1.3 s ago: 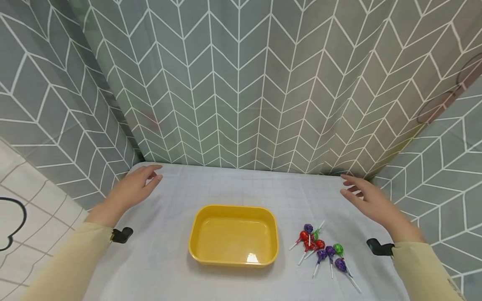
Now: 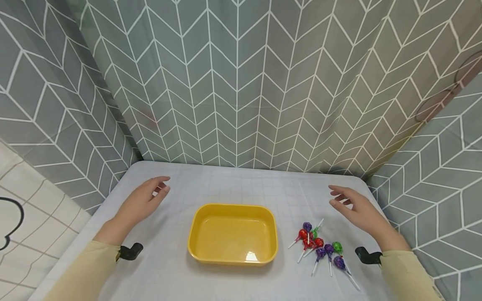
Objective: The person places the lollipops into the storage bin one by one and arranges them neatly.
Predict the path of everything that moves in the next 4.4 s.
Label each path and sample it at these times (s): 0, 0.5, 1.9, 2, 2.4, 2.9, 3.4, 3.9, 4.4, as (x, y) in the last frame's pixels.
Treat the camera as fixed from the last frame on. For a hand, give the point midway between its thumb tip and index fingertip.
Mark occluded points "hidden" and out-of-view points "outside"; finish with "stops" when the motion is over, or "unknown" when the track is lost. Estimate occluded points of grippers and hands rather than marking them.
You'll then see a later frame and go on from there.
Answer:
left hand: (165, 186) (171, 197) (188, 220) (189, 221) stops
right hand: (332, 196) (329, 203) (318, 218) (318, 218) (316, 220) (310, 223) (307, 226) stops

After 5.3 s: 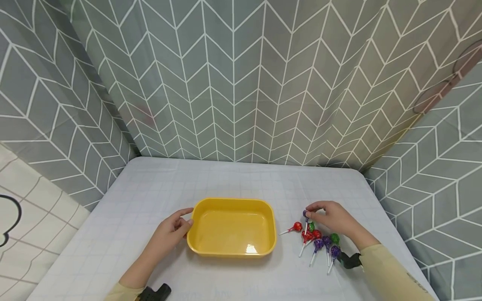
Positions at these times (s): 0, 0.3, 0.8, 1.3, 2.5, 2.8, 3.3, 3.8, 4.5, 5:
purple lollipop: (306, 217) (305, 214) (302, 210) (295, 205) (276, 198) (270, 198) (257, 199) (246, 200) (233, 203) (224, 207)
right hand: (306, 215) (306, 212) (302, 209) (296, 205) (275, 197) (269, 197) (257, 197) (245, 199) (230, 203) (221, 206)

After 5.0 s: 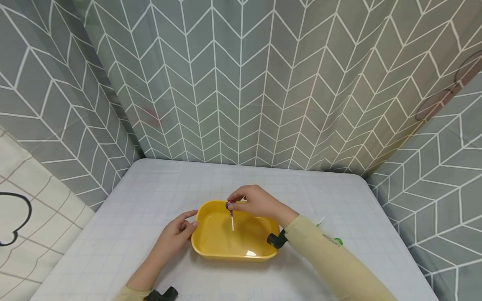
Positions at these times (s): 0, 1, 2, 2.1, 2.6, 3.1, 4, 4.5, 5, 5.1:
purple lollipop: (230, 208) (212, 216) (208, 219) (208, 219) (208, 221) (208, 224) (206, 229) stops
right hand: (227, 208) (209, 216) (204, 219) (204, 219) (204, 220) (204, 224) (201, 226) stops

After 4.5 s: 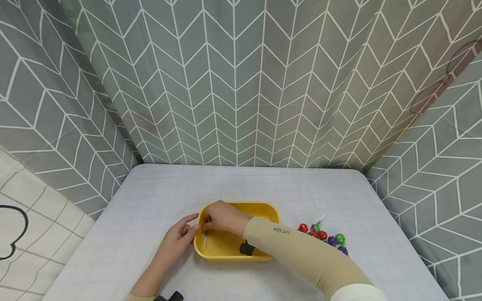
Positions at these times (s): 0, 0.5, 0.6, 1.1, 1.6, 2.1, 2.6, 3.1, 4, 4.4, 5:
right hand: (200, 230) (200, 229) (200, 229) (201, 227) (205, 219) (207, 214) (216, 208) (226, 203) (260, 191) (276, 193) (300, 199)

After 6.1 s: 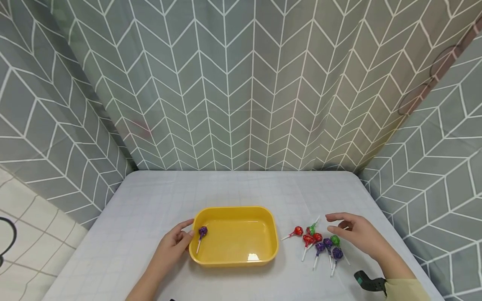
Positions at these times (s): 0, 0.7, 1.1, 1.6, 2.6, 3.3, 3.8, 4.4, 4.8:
right hand: (328, 226) (337, 249) (338, 253) (338, 255) (336, 258) (333, 258) (334, 258) (336, 258) (338, 253)

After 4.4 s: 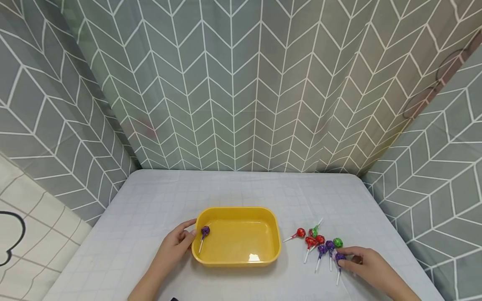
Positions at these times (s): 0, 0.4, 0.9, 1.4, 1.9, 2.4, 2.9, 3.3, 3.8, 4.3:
purple lollipop: (340, 260) (341, 256) (339, 249) (333, 241) (328, 236) (320, 230) (311, 224) (305, 221) (298, 218) (291, 216)
right hand: (338, 260) (341, 255) (338, 248) (332, 240) (327, 234) (319, 230) (310, 225) (303, 222) (296, 219) (289, 217)

